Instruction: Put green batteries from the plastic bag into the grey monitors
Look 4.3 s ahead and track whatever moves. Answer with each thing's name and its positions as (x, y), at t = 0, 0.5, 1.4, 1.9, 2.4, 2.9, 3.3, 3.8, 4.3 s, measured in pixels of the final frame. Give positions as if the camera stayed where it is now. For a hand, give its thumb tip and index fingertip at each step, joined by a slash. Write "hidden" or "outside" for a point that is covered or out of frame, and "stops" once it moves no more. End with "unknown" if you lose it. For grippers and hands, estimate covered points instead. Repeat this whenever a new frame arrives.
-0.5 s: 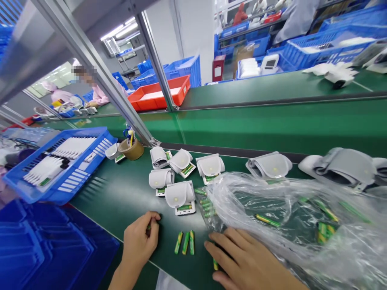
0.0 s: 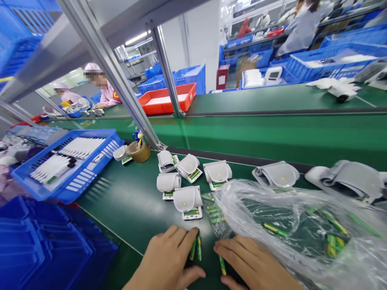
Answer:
green and yellow battery: (182, 240) (179, 233) (206, 248) stops
green and yellow battery: (193, 249) (193, 249) (193, 249) (193, 249) (193, 249) (209, 248) (243, 259) stops
left hand: (203, 275)/(198, 232) (182, 235)/(184, 231) (141, 207)/(144, 210) (198, 236)/(196, 228) (209, 274)/(210, 239) (201, 256)/(203, 232) (194, 238)/(194, 222) (178, 227)/(180, 207) (236, 279)/(223, 241)
right hand: (228, 271)/(215, 251) (218, 270)/(215, 255) (298, 285)/(253, 232) (275, 264)/(243, 226) (277, 262)/(239, 224) outside/(245, 225) (283, 280)/(250, 209) (283, 270)/(250, 205) (284, 269)/(250, 205)

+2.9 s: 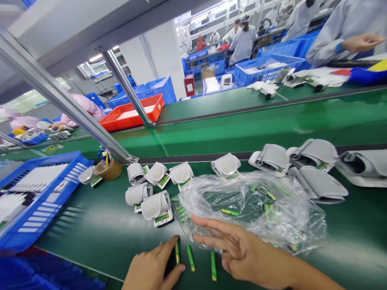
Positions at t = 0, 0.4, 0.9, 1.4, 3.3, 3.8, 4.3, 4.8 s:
green and yellow battery: (177, 252) (179, 250) (179, 250) (179, 250) (179, 250) (179, 250) (166, 250) (183, 285)
green and yellow battery: (191, 258) (191, 258) (191, 258) (191, 258) hidden hidden hidden outside
left hand: (176, 263)/(178, 238) (158, 246)/(160, 231) (142, 240)/(145, 220) (199, 274)/(189, 241) unknown
right hand: (221, 277)/(196, 220) (224, 258)/(202, 205) (223, 250)/(203, 201) (223, 249)/(203, 201) (221, 251)/(202, 206) (220, 253)/(202, 208) (219, 251)/(202, 208) (220, 253)/(202, 216)

